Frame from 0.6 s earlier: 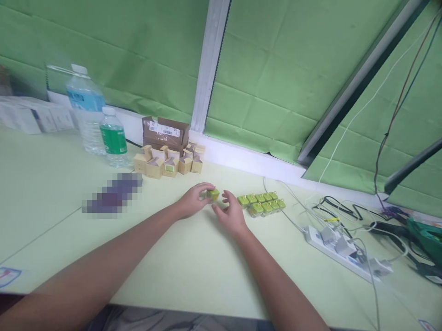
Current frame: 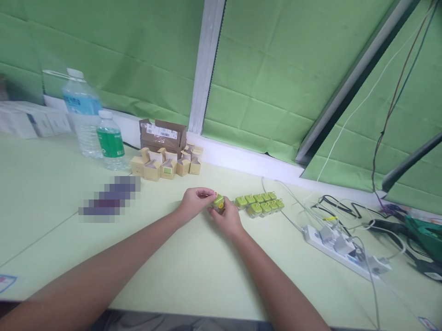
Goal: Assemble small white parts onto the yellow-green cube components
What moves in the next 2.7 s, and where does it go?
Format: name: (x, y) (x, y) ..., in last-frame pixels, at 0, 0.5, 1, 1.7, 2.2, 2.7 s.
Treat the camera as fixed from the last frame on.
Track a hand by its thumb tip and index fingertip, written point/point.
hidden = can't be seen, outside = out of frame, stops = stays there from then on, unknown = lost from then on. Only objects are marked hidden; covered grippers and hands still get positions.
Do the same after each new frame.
yellow-green cube component: (218, 202) (217, 206) (206, 191) (217, 196) (213, 202) (213, 204)
small white insert: hidden hidden (210, 194) (222, 199) stops
left hand: (218, 196)/(215, 195) (220, 199)/(212, 195) (205, 186)/(199, 186) (211, 197)/(213, 186) (215, 208)/(226, 192) (217, 210)/(231, 199)
right hand: (211, 209)/(215, 202) (205, 210)/(213, 203) (215, 207)/(222, 194) (218, 200)/(224, 197) (216, 202)/(223, 199) (217, 205)/(222, 200)

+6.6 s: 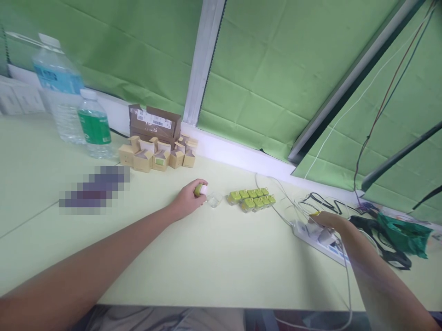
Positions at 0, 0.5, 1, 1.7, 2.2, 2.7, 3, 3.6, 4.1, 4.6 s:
yellow-green cube component: (198, 190) (198, 192) (200, 192) (208, 200) (209, 201) (208, 199) (208, 198) (208, 199) (209, 200) (205, 195)
small white insert: (204, 189) (203, 190) (205, 192) (213, 198) (216, 199) (215, 198) (215, 197) (214, 200) (215, 200) (211, 194)
white charger with yellow-tagged cable: (314, 227) (322, 225) (334, 222) stops
left hand: (205, 198)/(207, 187) (203, 199)/(207, 188) (204, 200)/(209, 189) (211, 207)/(220, 196) (212, 207)/(223, 197) (212, 206)/(221, 194) (214, 204)/(220, 194) (214, 206)/(219, 195) (212, 207)/(219, 195) (212, 201)/(215, 191)

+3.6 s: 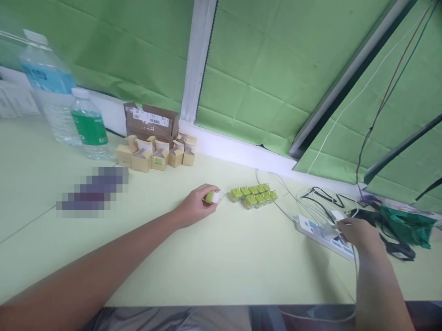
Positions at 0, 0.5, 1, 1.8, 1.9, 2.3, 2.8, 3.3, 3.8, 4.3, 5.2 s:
yellow-green cube component: (209, 198) (210, 198) (206, 193) (209, 196) (209, 196) (211, 197) (208, 194) (211, 195) (208, 189) (201, 184) (209, 191)
small white insert: (215, 198) (216, 198) (212, 192) (216, 194) (216, 194) (217, 195) (214, 193) (219, 192) (223, 192) (210, 202) hidden
left hand: (215, 204)/(220, 193) (214, 205)/(220, 193) (213, 200)/(216, 189) (213, 202)/(222, 191) (213, 203)/(223, 192) (214, 204)/(223, 194) (212, 202)/(220, 192) (215, 203)/(225, 193) (212, 198)/(213, 186) (205, 191)/(205, 179) (213, 198)/(217, 186)
right hand: (339, 226)/(338, 229) (334, 218)/(345, 223) (209, 192)/(213, 195) (212, 198)/(215, 194) (213, 198)/(216, 194) (214, 198)/(218, 197) (210, 197)/(214, 194) (212, 197)/(216, 195) (222, 191)/(224, 192) (213, 206)/(212, 203) (216, 193)/(211, 190)

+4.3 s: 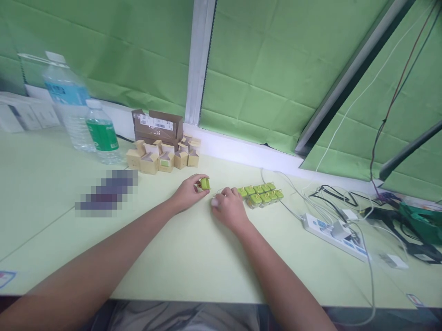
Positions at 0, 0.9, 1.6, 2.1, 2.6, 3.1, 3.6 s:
yellow-green cube component: (205, 184) (213, 190) (217, 192) (215, 196) (218, 192) stops
left hand: (209, 191)/(209, 179) (217, 197)/(221, 185) (209, 192)/(217, 185) (208, 197)/(218, 190) (216, 190)/(215, 192) (217, 192)/(213, 193) (217, 203)/(221, 186)
right hand: (218, 206)/(216, 202) (220, 192)/(214, 190) (219, 194)/(217, 194) (218, 197)/(216, 198) (220, 192)/(219, 194) (219, 193)/(218, 194) (221, 197)/(224, 198)

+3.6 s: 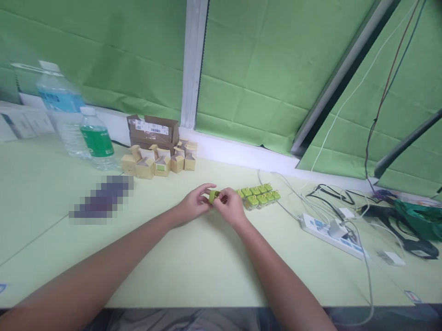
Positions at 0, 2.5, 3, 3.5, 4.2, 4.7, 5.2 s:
yellow-green cube component: (213, 196) (201, 199) stops
left hand: (214, 206)/(217, 189) (208, 201)/(207, 198) (208, 202)/(207, 199) (208, 202)/(207, 200) (202, 206)/(208, 195) stops
right hand: (217, 200)/(220, 202) (344, 223)/(346, 226) unknown

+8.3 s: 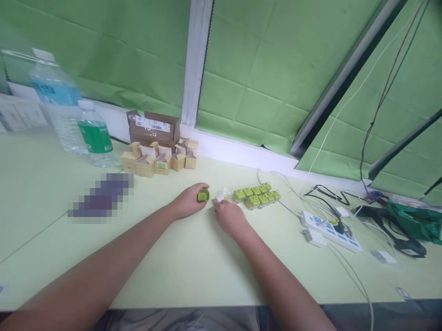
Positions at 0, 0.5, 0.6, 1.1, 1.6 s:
yellow-green cube component: (203, 196) (212, 194) (213, 196) stops
left hand: (204, 201)/(209, 188) (210, 201)/(218, 189) (214, 202)/(221, 192) stops
right hand: (221, 211)/(216, 208) (220, 196)/(219, 195) (220, 197)/(217, 196) (220, 201)/(214, 205) (220, 198)/(214, 197)

